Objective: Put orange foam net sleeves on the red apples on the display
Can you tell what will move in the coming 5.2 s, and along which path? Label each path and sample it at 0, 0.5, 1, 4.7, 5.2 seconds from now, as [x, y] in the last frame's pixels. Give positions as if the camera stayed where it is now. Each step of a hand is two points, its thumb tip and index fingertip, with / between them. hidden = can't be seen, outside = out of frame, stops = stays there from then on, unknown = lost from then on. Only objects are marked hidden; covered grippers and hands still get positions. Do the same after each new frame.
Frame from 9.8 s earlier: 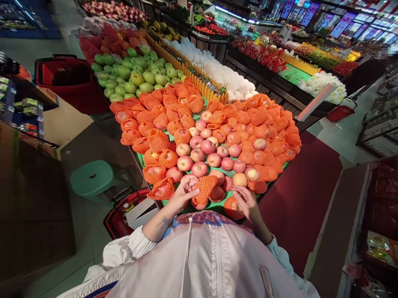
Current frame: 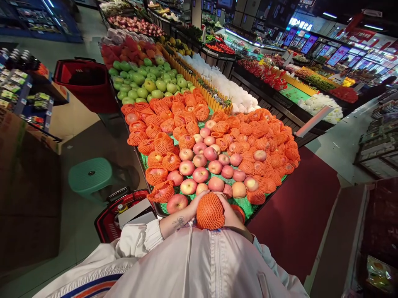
large red apple: [210, 211] [212, 207] [213, 200] hidden hidden
orange foam net sleeve: [210, 213] [212, 209] [213, 201] hidden hidden
right hand: [213, 215]/[210, 199] [220, 194]/[216, 194] [221, 198]/[222, 188] unknown

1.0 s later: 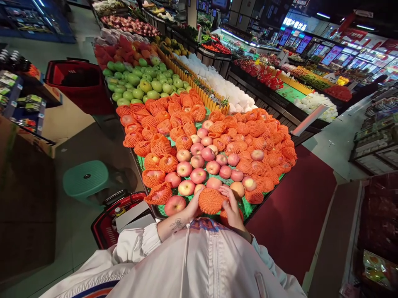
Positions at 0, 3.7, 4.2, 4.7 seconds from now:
red-yellow apple: [249, 183] hidden [249, 182] [238, 185]
left hand: [206, 186]/[216, 191] [218, 214]/[230, 205] unknown

